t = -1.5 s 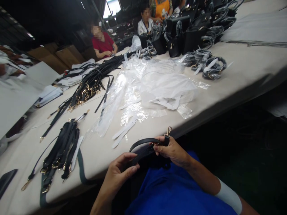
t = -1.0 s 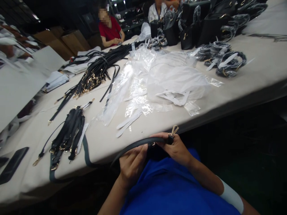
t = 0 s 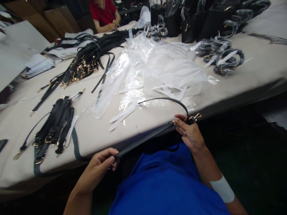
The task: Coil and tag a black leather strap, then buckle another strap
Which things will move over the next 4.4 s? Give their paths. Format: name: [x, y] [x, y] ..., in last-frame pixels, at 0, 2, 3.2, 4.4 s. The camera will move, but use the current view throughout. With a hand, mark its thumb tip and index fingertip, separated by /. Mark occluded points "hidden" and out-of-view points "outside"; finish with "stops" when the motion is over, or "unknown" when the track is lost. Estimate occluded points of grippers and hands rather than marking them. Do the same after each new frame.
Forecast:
black leather strap with gold buckle and clasps: [150, 136] [154, 121] [159, 147] [151, 147]
right hand: [175, 119]/[175, 117] [182, 118]/[164, 124] [154, 139]/[154, 127] [217, 156]/[218, 152]

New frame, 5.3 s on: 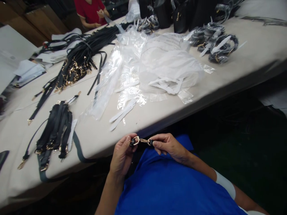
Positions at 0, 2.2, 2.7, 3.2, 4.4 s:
black leather strap with gold buckle and clasps: [141, 141] [169, 110] [188, 137] [165, 166] [163, 135]
right hand: [152, 143]/[147, 142] [171, 116]/[169, 103] outside [259, 128]/[259, 126] [209, 126]/[208, 124]

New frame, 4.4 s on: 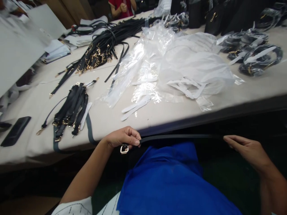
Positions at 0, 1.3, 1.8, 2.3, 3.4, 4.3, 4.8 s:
black leather strap with gold buckle and clasps: [173, 137] hidden hidden [155, 126] [156, 128] [156, 140] [152, 141]

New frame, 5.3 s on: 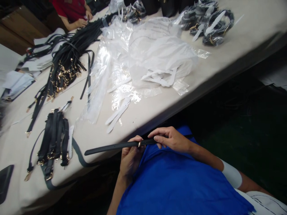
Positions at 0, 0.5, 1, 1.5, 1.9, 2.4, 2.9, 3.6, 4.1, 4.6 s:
black leather strap with gold buckle and clasps: [138, 143] [139, 142] [142, 145] [155, 142] [156, 150] [153, 149] [152, 148] [160, 132] [159, 135] [158, 140]
left hand: [136, 145]/[138, 139] [135, 144]/[137, 140] [142, 145]/[145, 144] [151, 143]/[153, 135] [153, 147]/[150, 138] [149, 144]/[149, 137] [150, 143]/[150, 137] [157, 137]/[157, 132] [155, 136]/[154, 133] [154, 140]/[153, 135]
right hand: [153, 137]/[148, 137] [160, 130]/[153, 128] [158, 133]/[153, 132] [153, 144]/[152, 143] [156, 153]/[150, 147] [154, 151]/[151, 149] [155, 153]/[152, 150] [164, 131]/[164, 131] [161, 135]/[161, 136] [159, 143]/[157, 143]

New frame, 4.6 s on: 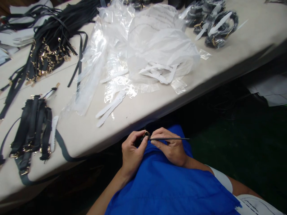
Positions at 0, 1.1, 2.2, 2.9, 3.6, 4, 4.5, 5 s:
black leather strap with gold buckle and clasps: [152, 137] [150, 135] [152, 136] [152, 142] [145, 140] [141, 152] [146, 144] [145, 137]
left hand: [147, 137]/[147, 133] [147, 137]/[147, 134] [149, 138]/[148, 134] [149, 141]/[149, 137] [146, 137]/[146, 133] [144, 143]/[149, 140] [142, 144]/[146, 139] [120, 147]/[126, 137]
right hand: [153, 141]/[150, 141] [152, 138]/[151, 137] [155, 136]/[153, 138] [154, 146]/[151, 144] [151, 146]/[142, 143] [152, 138]/[152, 142] [154, 145]/[149, 140] [171, 133]/[169, 131]

